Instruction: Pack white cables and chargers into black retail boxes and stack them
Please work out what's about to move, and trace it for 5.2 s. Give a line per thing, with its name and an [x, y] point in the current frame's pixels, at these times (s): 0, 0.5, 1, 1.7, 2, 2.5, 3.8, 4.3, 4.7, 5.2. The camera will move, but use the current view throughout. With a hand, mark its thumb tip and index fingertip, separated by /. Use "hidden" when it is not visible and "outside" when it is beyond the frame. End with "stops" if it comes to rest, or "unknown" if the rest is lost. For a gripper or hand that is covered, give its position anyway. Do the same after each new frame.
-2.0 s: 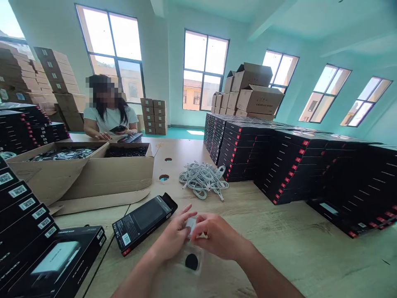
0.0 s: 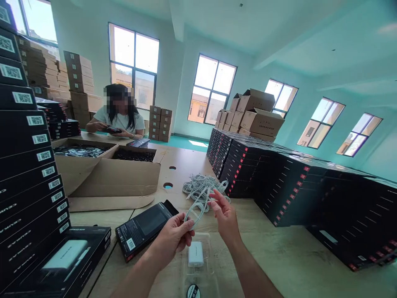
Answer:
coiled white cable: [200, 207] [205, 214] [205, 215] [204, 224] [215, 265] [206, 244] [202, 226] [200, 225] stops
left hand: [197, 219]/[191, 226] [200, 218]/[195, 235] [201, 215]/[195, 233] [205, 225]/[194, 243] [211, 241]/[196, 261] [203, 229]/[191, 251] [201, 218]/[197, 234] [204, 219]/[199, 235] [207, 229]/[202, 229] [208, 228]/[203, 236]
right hand: [212, 200]/[210, 191] [212, 208]/[208, 209] [220, 204]/[214, 207] [213, 219]/[209, 223] [221, 237]/[218, 247] [221, 217]/[218, 244] [208, 221]/[203, 224] [204, 220]/[199, 221] [202, 222]/[196, 223] [205, 219]/[201, 213]

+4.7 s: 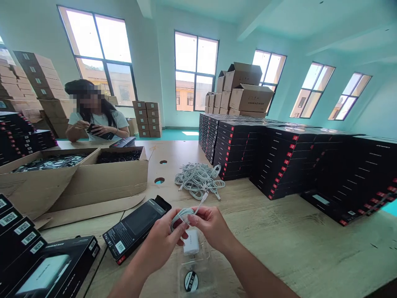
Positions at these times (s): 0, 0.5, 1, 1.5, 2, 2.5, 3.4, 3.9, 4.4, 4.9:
clear plastic tray with white charger: [192, 256] [192, 256] [192, 255] [188, 208] [180, 205] [178, 205] [182, 208] [177, 212] [179, 213] [186, 216]
round black label disc: [191, 281] [191, 281] [191, 282] [191, 221] [184, 219] [183, 219] [186, 221] hidden hidden hidden
coiled white cable: [184, 217] [185, 218] [217, 209] [207, 207] [188, 218] [184, 217] [189, 222] [183, 223] [186, 227] [192, 232]
left hand: [193, 221]/[190, 221] [194, 220]/[192, 227] [187, 264]/[168, 265] [186, 218]/[177, 206] [183, 210]/[173, 200] [182, 216]/[178, 200] [187, 214]/[180, 203] [181, 215]/[178, 203] [186, 216]/[180, 199] [194, 220]/[187, 200]
right hand: [187, 215]/[183, 217] [190, 211]/[188, 205] [221, 185]/[218, 198] [215, 193]/[206, 194] [192, 210]/[190, 195] [188, 216]/[185, 197] [191, 213]/[191, 194] [191, 211]/[188, 201] [196, 204]/[197, 208] [195, 205]/[190, 198]

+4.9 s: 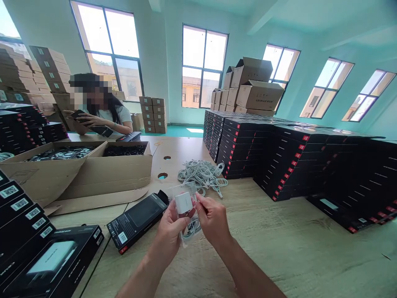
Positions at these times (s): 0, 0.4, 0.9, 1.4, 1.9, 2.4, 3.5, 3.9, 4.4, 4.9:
black retail box: [136, 221] [136, 221] [136, 221] [136, 221] [136, 221] [136, 221] [151, 220] [168, 206] [167, 217] [179, 216]
clear plastic tray with white charger: [187, 212] [186, 215] [179, 216] [180, 216] [178, 214] [177, 212] [197, 193] [202, 181] [196, 198] [208, 203]
coiled white cable: [192, 228] [190, 232] [180, 233] [183, 233] [182, 228] [183, 226] [188, 199] [192, 186] [186, 207] [193, 210]
left hand: [194, 217]/[188, 196] [191, 221]/[188, 200] [180, 223]/[180, 202] [181, 221]/[180, 202] [181, 218]/[179, 195] [177, 217]/[179, 192] [164, 214]/[163, 199] [180, 211]/[180, 183] [174, 224]/[178, 190] [188, 231]/[187, 192]
right hand: [196, 202]/[191, 194] [194, 205]/[190, 199] [192, 221]/[183, 198] [194, 213]/[184, 198] [188, 210]/[182, 194] [194, 212]/[193, 189] [215, 187]/[216, 183] [220, 185]/[220, 173] [221, 188]/[213, 177] [208, 209]/[201, 199]

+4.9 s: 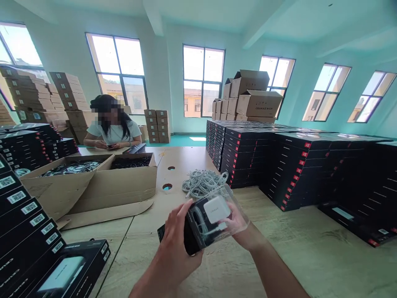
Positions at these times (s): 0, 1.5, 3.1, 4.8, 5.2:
black retail box: [186, 229] [199, 234] [47, 295] hidden [69, 257]
clear plastic tray with white charger: [214, 214] [198, 235] [57, 279] hidden [64, 260]
black retail box: [354, 223] [354, 223] hidden [330, 217] [194, 213]
clear plastic tray with white charger: [343, 214] [343, 214] hidden [326, 210] [191, 206]
left hand: [196, 244]/[194, 204] [185, 223]/[186, 221] [186, 233]/[186, 226] [186, 216]/[186, 219] [179, 209]/[178, 198]
right hand: [215, 221]/[207, 210] [212, 217]/[216, 215] [72, 255]/[89, 235] [330, 226]/[338, 215] [202, 233]/[208, 195]

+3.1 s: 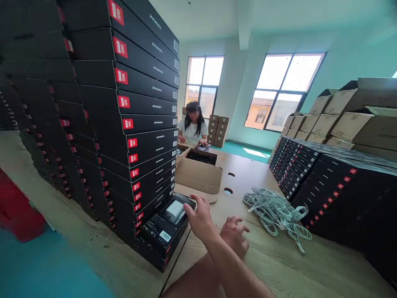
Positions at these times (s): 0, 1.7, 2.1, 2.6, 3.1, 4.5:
black retail box: [171, 218] hidden [185, 205] stops
clear plastic tray with white charger: [174, 212] hidden [179, 204] stops
black retail box: hidden outside [281, 225] [253, 215] [266, 232] [238, 215]
clear plastic tray with white charger: hidden outside [272, 216] hidden hidden [291, 230]
left hand: [250, 238]/[250, 232] [253, 222]/[250, 225] [260, 213]/[250, 202] [253, 210]/[235, 193] [254, 244]/[276, 222] [239, 222]/[242, 201]
right hand: [183, 203]/[187, 195] outside [279, 250]/[295, 216] [256, 246]/[258, 216] [274, 251]/[268, 223] [316, 232]/[311, 230]

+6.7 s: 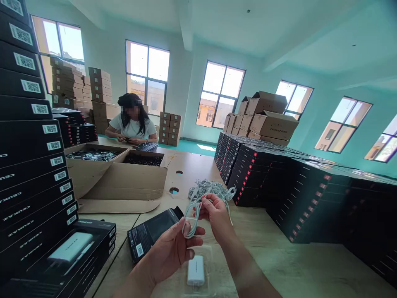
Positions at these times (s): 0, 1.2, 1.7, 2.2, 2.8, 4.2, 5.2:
coiled white cable: [194, 215] [188, 216] [185, 218] [187, 214] [185, 219] [188, 220] [208, 222]
left hand: [186, 218]/[187, 232] [183, 216]/[184, 227] [182, 213]/[182, 225] [184, 212]/[183, 224] [183, 213]/[180, 226] [188, 215]/[188, 227] [199, 234]/[191, 249]
right hand: [202, 198]/[202, 200] [195, 207]/[198, 212] [192, 208]/[193, 216] [194, 212]/[195, 222] [195, 213]/[191, 215] [196, 211]/[194, 216] [211, 192]/[206, 206]

